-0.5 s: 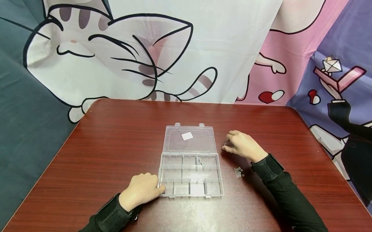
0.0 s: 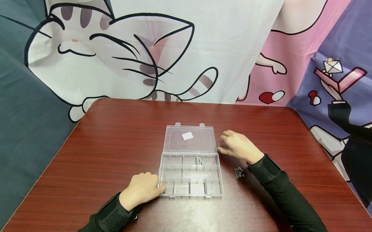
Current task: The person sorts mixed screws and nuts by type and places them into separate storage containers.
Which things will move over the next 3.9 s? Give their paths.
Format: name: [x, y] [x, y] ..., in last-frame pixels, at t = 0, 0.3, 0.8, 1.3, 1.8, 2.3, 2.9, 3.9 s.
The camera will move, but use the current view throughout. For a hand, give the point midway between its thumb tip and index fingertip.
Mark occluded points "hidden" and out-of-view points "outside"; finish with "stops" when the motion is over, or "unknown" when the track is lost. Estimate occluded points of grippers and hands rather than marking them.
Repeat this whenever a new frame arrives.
long silver screw: [220, 145] [216, 148] [210, 153] [208, 156] [208, 157] [209, 157] stops
right hand: [217, 147] [212, 149] [206, 154] [204, 158] [204, 157] [204, 156] [209, 153] [228, 149]

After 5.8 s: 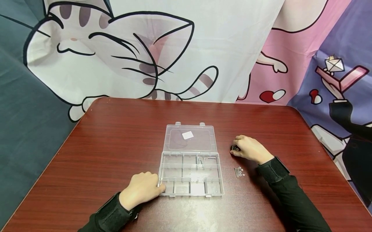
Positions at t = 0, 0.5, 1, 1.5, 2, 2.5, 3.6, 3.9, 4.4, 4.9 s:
long silver screw: [232, 148] [230, 146] [223, 147] [214, 152] [206, 154] [205, 160] [211, 163] stops
right hand: [229, 151] [228, 149] [221, 150] [210, 153] [202, 155] [200, 155] [211, 149] [220, 147] [228, 146] [230, 150]

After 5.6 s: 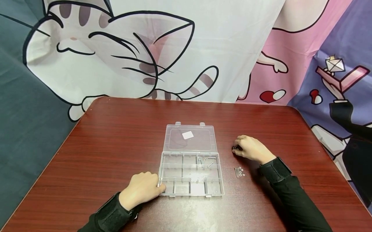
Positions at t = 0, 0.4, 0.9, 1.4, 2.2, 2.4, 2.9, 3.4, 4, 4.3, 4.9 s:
silver hex nut: [234, 148] [234, 148] [233, 148] [233, 148] [227, 144] [222, 144] [207, 145] [192, 154] [188, 155] [189, 154] [189, 161]
right hand: [230, 150] [230, 150] [230, 150] [229, 150] [224, 146] [219, 146] [205, 147] [188, 155] [185, 157] [186, 156] [185, 153]

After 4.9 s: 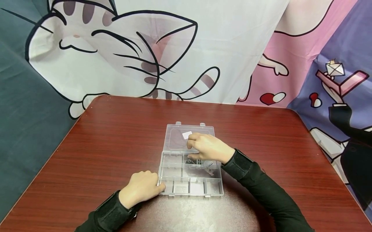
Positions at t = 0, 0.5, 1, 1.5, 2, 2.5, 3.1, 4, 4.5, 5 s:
silver hex nut: hidden hidden hidden [233, 150] [233, 150] [233, 150] [233, 149] [233, 144] [226, 142] [215, 141]
right hand: [185, 153] [192, 149] [205, 143] [215, 141] [226, 143] [230, 150] [229, 150] [230, 146] [223, 143] [213, 143]

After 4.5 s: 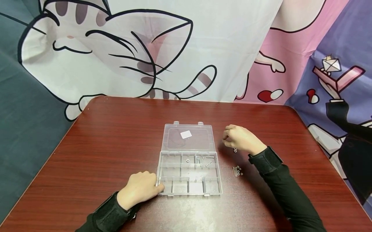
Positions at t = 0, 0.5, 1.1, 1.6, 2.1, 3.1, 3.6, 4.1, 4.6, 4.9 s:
silver hex nut: [224, 140] [212, 140] [198, 146] [189, 151] [190, 157] stops
right hand: [221, 141] [211, 142] [196, 147] [188, 152] [185, 152] [190, 149] [201, 146] [213, 144] [227, 144] [233, 146]

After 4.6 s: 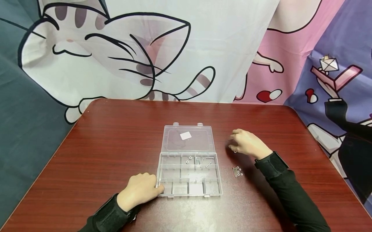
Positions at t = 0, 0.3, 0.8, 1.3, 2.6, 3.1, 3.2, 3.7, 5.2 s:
silver hex nut: hidden [235, 149] [235, 149] [234, 149] [230, 142] [220, 137] [218, 137] [206, 139] [185, 152]
right hand: [226, 145] [232, 146] [231, 149] [231, 149] [227, 144] [217, 139] [215, 139] [203, 141] [184, 153]

